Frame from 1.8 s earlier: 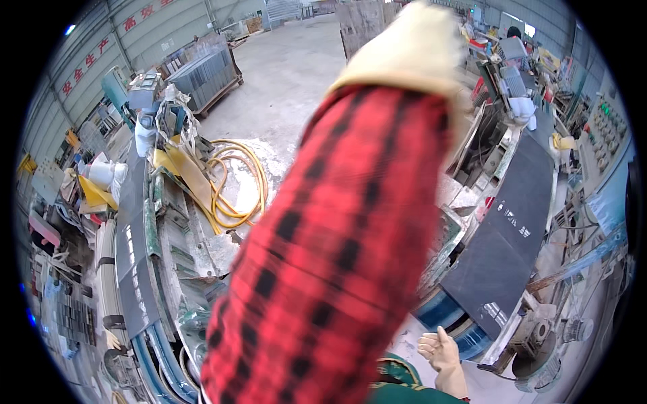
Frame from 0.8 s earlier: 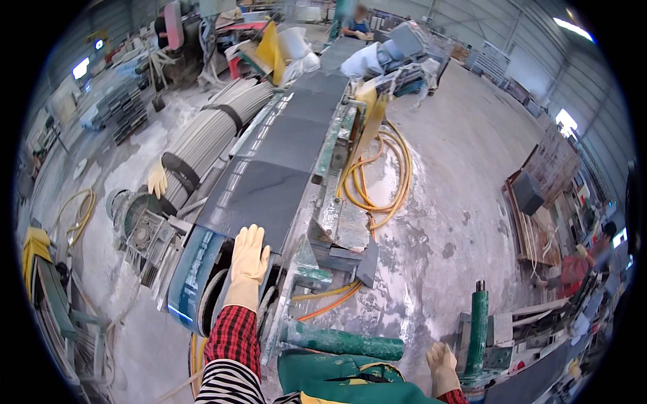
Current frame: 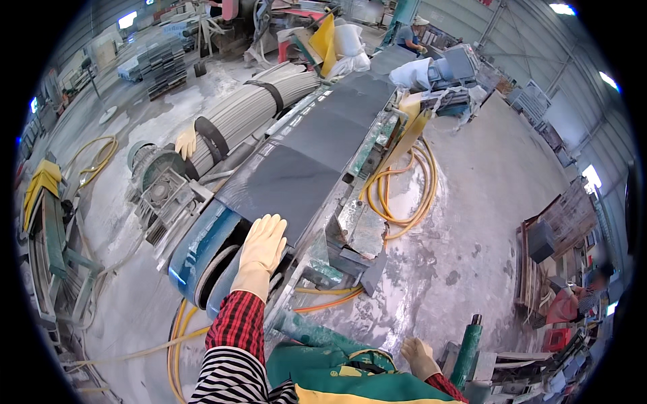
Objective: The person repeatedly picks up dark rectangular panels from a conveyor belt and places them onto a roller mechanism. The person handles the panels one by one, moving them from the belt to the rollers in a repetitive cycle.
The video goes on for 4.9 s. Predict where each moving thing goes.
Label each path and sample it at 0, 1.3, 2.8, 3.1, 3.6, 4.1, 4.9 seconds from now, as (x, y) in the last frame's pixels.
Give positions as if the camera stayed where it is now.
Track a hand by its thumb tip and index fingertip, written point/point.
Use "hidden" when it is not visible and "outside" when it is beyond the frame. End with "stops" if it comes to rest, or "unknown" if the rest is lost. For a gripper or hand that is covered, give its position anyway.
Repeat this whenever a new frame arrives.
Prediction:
left hand: (283, 239)/(284, 221) (277, 245)/(277, 226) (263, 254)/(263, 236) (268, 256)/(269, 237) (261, 258)/(262, 239) (261, 263)/(262, 244) (255, 265)/(255, 247)
right hand: (416, 338)/(410, 338) (395, 335)/(384, 335) (389, 335)/(384, 340) (384, 331)/(381, 336) stops

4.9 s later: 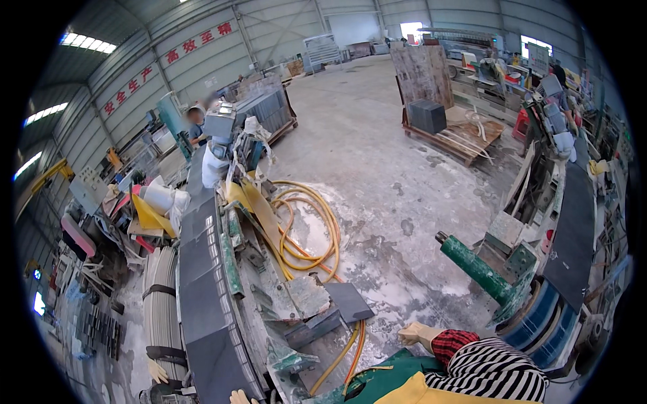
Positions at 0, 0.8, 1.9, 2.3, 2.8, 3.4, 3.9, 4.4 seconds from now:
dark polished stone panel: (218, 364) (218, 364) (218, 364) (190, 390) (185, 387) (156, 375) (301, 400) (543, 281)
left hand: (253, 401)/(241, 392) (260, 402)/(245, 394) outside/(247, 401) outside outside outside/(209, 397) outside/(283, 386) (516, 334)/(516, 319)
right hand: (397, 333)/(398, 338) (414, 327)/(414, 330) (410, 326)/(411, 327) (412, 324)/(414, 325) (422, 323)/(423, 326) (411, 316)/(409, 320) (392, 321)/(370, 327) (550, 298)/(534, 298)

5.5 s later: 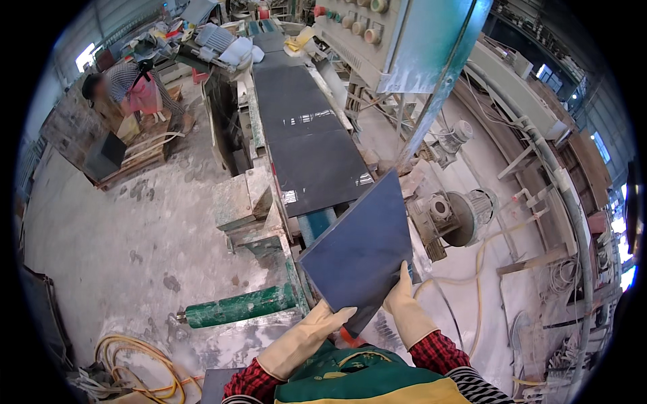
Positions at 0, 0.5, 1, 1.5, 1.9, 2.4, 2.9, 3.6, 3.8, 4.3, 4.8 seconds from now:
dark polished stone panel: (362, 252) (362, 250) (361, 247) (381, 243) (369, 248) (346, 242) (353, 246) (345, 232) (343, 227) (340, 223) (331, 240)
left hand: (357, 310)/(358, 289) (350, 302)/(357, 284) (347, 304)/(350, 277) (349, 309)/(349, 283) (350, 307)/(350, 287) (337, 292)/(338, 272) (322, 272)/(329, 256) (307, 277)/(320, 280) (304, 270)/(319, 277) (305, 265)/(317, 272) (277, 315)/(279, 320)
right hand: (403, 262)/(388, 265) (403, 267)/(388, 274) (404, 255)/(411, 255) (344, 214)/(350, 182) (411, 164)/(423, 149) (391, 287)/(377, 287) (393, 283)/(386, 273) (376, 267)/(371, 259) (374, 261)/(369, 255) (372, 254)/(361, 260) (371, 220)/(373, 242)

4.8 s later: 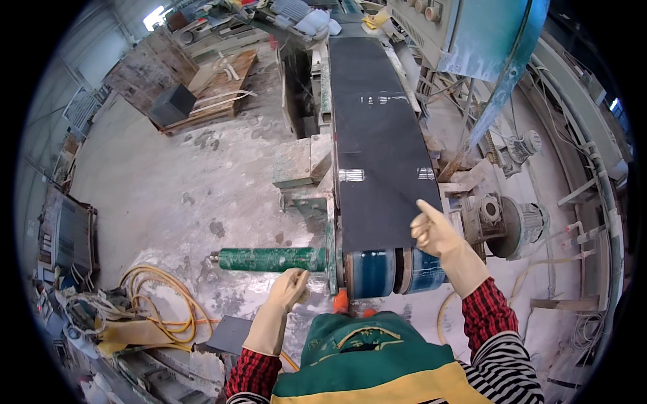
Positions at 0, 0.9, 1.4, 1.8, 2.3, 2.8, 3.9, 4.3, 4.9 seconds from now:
left hand: (306, 273)/(306, 278) outside outside outside outside outside outside outside unknown
right hand: (421, 203)/(417, 226) (330, 295)/(329, 314) (291, 328)/(290, 342) (251, 349)/(256, 362) (245, 333)/(251, 350) (253, 333)/(258, 347) (264, 332)/(272, 338) (254, 352)/(263, 358) (259, 355)/(268, 357)

